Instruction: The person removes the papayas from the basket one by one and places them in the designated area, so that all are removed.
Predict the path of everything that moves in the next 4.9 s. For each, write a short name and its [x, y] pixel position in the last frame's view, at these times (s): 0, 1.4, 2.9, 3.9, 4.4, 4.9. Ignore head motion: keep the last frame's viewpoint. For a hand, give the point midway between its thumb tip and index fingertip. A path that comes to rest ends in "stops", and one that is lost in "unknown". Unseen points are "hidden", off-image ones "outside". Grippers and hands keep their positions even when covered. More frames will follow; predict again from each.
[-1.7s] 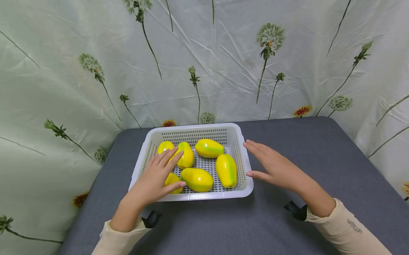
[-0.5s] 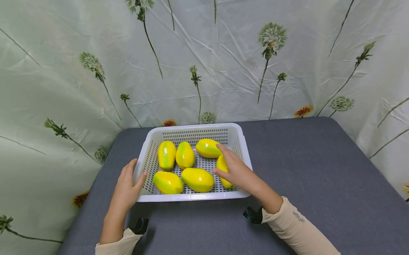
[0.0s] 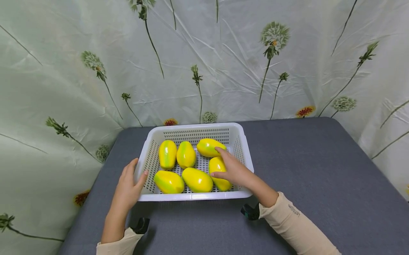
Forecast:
yellow-green papaya: [220, 174] [215, 168] [255, 142] [259, 149] stops
right hand: [211, 161] [210, 162] [257, 136] [260, 141] [260, 141] [261, 135]

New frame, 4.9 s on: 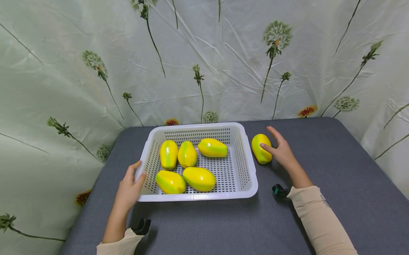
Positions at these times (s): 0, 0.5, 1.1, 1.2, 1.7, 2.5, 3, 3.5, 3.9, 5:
yellow-green papaya: [213, 148] [213, 148] [213, 148] [213, 148] [213, 148] [213, 148] [212, 147] [212, 149] [211, 144] [212, 135]
right hand: [263, 135] [259, 123] [226, 118] [221, 119] [204, 125] [207, 137] [207, 145] [209, 145] [208, 141] [212, 130]

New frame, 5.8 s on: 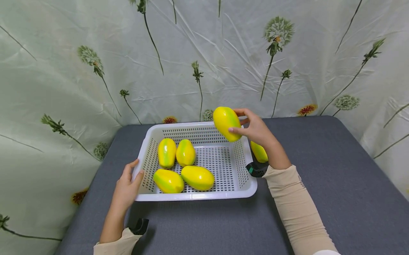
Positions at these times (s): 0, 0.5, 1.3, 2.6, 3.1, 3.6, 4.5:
yellow-green papaya: [228, 124] [251, 125] [279, 137] [280, 146] stops
right hand: [229, 120] [253, 121] [284, 133] [286, 140] [289, 136] [283, 131] [223, 147]

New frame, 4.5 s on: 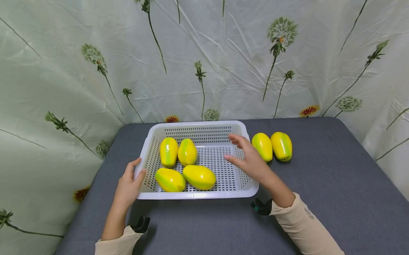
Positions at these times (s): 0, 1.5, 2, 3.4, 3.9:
yellow-green papaya: [199, 177] [199, 177] [199, 177] [201, 161] [216, 154]
right hand: [225, 146] [198, 176] [199, 175] [203, 161] [220, 155]

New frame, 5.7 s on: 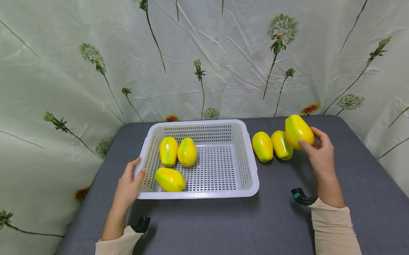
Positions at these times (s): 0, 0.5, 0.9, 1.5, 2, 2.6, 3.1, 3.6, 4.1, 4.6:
yellow-green papaya: [299, 132] [305, 137] [306, 144] [303, 147] stops
right hand: [307, 133] [313, 138] [313, 143] [309, 145] [311, 143] [316, 131] [296, 122] [246, 110] [196, 124] [182, 140]

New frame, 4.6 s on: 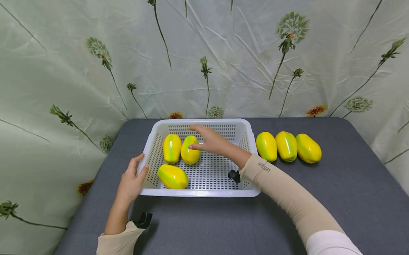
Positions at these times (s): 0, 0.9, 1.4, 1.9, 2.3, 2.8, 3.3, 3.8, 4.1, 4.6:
yellow-green papaya: [190, 150] [190, 150] [191, 150] [188, 144] [189, 139] [196, 134] [217, 130] [242, 138] [255, 147] [272, 157]
right hand: [186, 137] [184, 150] [186, 150] [184, 144] [185, 139] [195, 134] [217, 133] [244, 142] [258, 151] [276, 163]

